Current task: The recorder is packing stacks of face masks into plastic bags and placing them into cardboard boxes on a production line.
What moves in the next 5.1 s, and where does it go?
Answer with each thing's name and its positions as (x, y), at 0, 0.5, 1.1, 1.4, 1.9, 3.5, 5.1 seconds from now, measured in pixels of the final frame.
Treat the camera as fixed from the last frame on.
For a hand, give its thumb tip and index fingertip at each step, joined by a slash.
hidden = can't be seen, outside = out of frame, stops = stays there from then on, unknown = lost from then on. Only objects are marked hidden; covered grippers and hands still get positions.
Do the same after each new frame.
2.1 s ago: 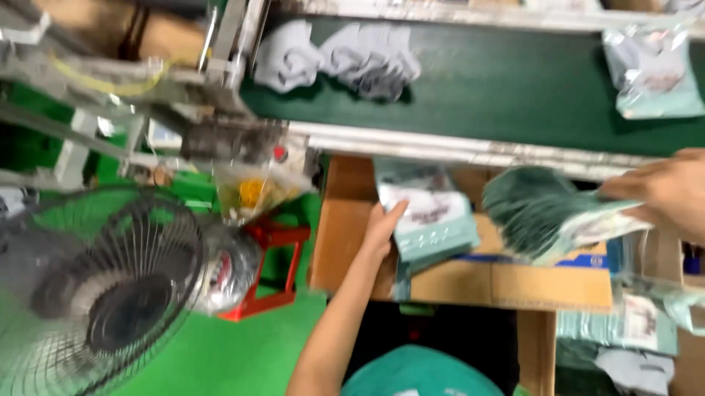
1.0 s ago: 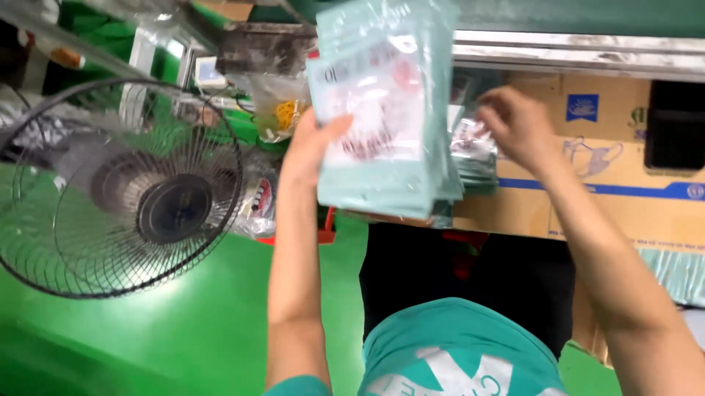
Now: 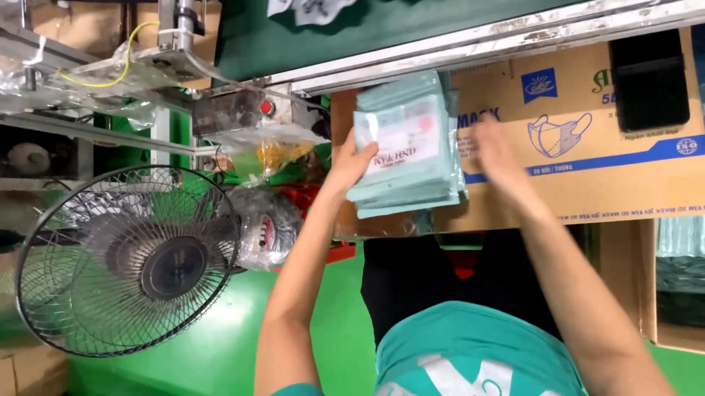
stack of mint-green plastic bags: (405, 143) (375, 143) stops
stack of gray face masks: outside outside (440, 56) (562, 151) (556, 173) (517, 166) (510, 204)
mint-green plastic mask bag: hidden hidden hidden hidden hidden (513, 88) (551, 189)
left hand: (377, 149)/(370, 129) (377, 184)/(343, 138) (448, 155)/(419, 88) (523, 168)/(525, 124) (550, 194)/(525, 117) (491, 189)/(482, 172) unknown
right hand: (473, 131)/(465, 130) (456, 25)/outside (493, 65)/(473, 43) (589, 183)/(693, 85) (546, 191)/(605, 119) (541, 160)/(554, 148) (617, 164)/(621, 154)

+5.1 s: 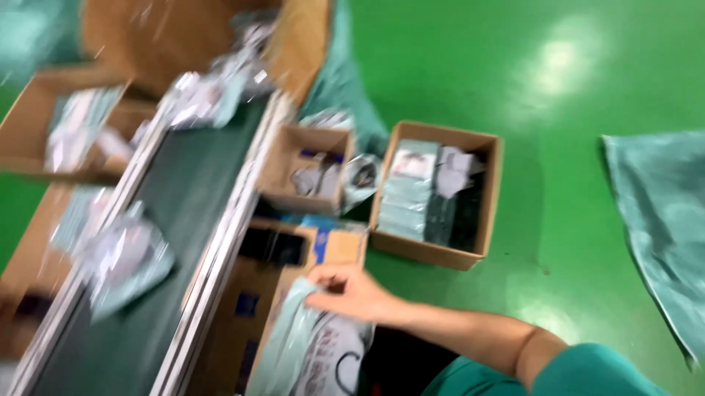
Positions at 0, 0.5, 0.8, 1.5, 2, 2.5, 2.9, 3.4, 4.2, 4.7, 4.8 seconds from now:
stack of gray face masks: (334, 354) (326, 373) (303, 344) hidden hidden hidden hidden hidden hidden hidden hidden
mint-green plastic mask bag: (314, 346) (315, 362) (293, 330) hidden hidden hidden hidden hidden hidden hidden hidden
stack of gray face masks: outside outside outside (162, 371) (282, 325) (292, 335) (281, 303) outside (285, 345) (259, 320) (262, 345)
mint-green plastic mask bag: hidden hidden hidden hidden hidden hidden outside outside (242, 326) (270, 309) (273, 332)
right hand: (312, 298)/(307, 292) (320, 320)/(318, 317) (309, 296)/(299, 284) (246, 338)/(205, 319) (323, 321)/(282, 289) (323, 326)/(292, 288) (294, 273)/(302, 277) outside/(236, 391) (304, 311)/(298, 293) (312, 297)/(312, 298) (312, 307)/(301, 294)

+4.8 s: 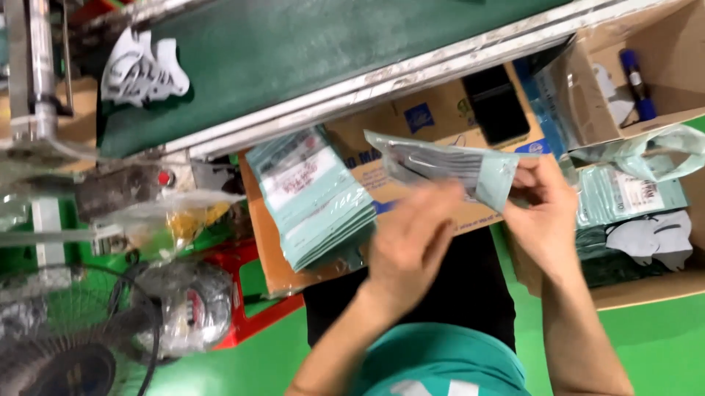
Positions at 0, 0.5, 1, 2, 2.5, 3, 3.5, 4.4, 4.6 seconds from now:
stack of mint-green plastic bags: (308, 196) (308, 196) (308, 196) (308, 196) (308, 196) (308, 196) (308, 196) (295, 190) (293, 196)
stack of gray face masks: (438, 167) (458, 232) (424, 235) hidden hidden hidden hidden hidden hidden
mint-green plastic mask bag: (443, 167) (462, 217) (434, 219) hidden hidden hidden hidden hidden hidden
stack of gray face masks: (143, 68) (143, 68) (143, 68) (385, 167) (425, 195) (387, 207) (342, 216) (336, 219) (359, 196)
left hand: (462, 228)/(463, 202) (413, 200)/(410, 196) (417, 214)/(414, 208) (440, 173)/(456, 135) (450, 221)/(404, 158) (423, 230)/(408, 194) (322, 201)/(320, 198) (324, 194)/(323, 192) (318, 206)/(318, 198)
right hand: (488, 188)/(495, 169) (517, 172)/(519, 170) (461, 194)/(462, 192) (451, 162)/(455, 120) (446, 215)/(472, 148) (477, 173)/(473, 154) (415, 159)/(405, 148) (400, 154)/(386, 149) (425, 141)/(409, 136)

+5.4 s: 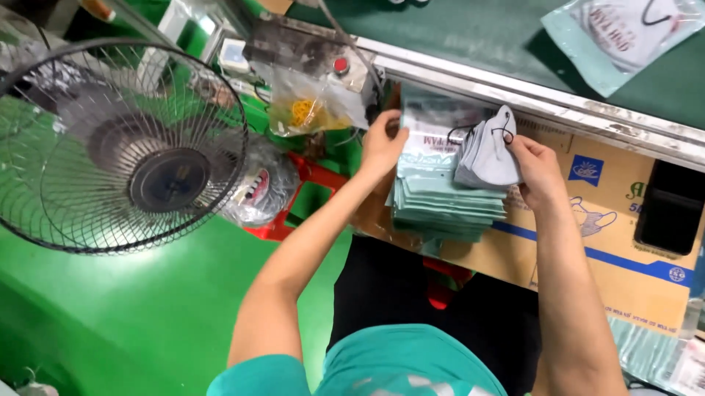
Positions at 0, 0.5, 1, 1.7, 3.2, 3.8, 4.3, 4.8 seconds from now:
stack of mint-green plastic bags: (438, 148) (443, 139) (458, 134) (548, 178) stops
thick stack of mint-green plastic bags: (443, 211) (443, 211) (419, 172) (421, 166) stops
stack of gray face masks: (489, 151) (503, 155) (492, 178) (575, 216) (598, 256) (560, 210) (575, 242) (597, 286)
mint-green plastic mask bag: hidden hidden hidden hidden (597, 217) (563, 187) (599, 251) (611, 278)
left hand: (406, 129)/(398, 115) (436, 125)/(433, 104) (394, 149)/(396, 142) (508, 231)/(526, 217) (589, 264)/(605, 254) (554, 237)/(548, 225) (618, 258)/(638, 221) (572, 244)/(568, 241)
right hand: (515, 137)/(504, 136) (522, 145)/(513, 143) (501, 172)/(494, 169) (599, 216)/(599, 213) (605, 259)/(623, 254) (571, 262)/(566, 252) (598, 280)/(612, 269) (680, 280)/(674, 279)

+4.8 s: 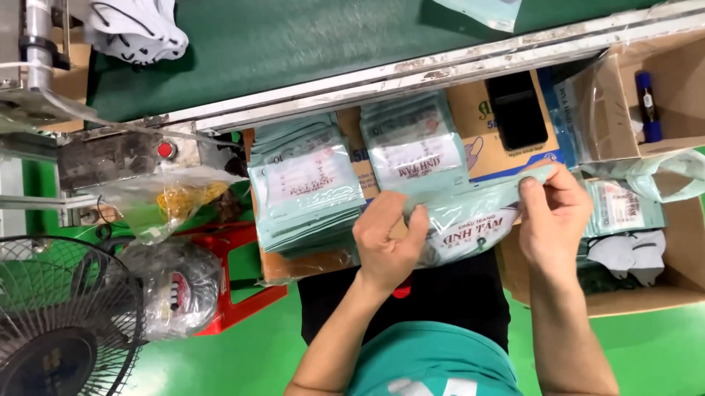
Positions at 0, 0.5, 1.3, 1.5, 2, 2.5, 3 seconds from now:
thick stack of mint-green plastic bags: (306, 185) (306, 185) (306, 185) (306, 185) (322, 188) (327, 184) (303, 189)
small stack of mint-green plastic bags: hidden hidden (325, 175) (343, 155) (408, 162) stops
left hand: (420, 208)/(416, 208) (446, 216)/(442, 211) (255, 178)/(261, 168) (250, 184)/(253, 164) (281, 198)/(257, 182) (294, 203)/(274, 180) (275, 181)/(233, 153)
right hand: (528, 180)/(522, 182) (482, 203)/(482, 190) (367, 143)/(372, 131) (371, 152)/(367, 126) (450, 150)/(458, 126) (354, 226)/(358, 192) (338, 199)/(338, 168)

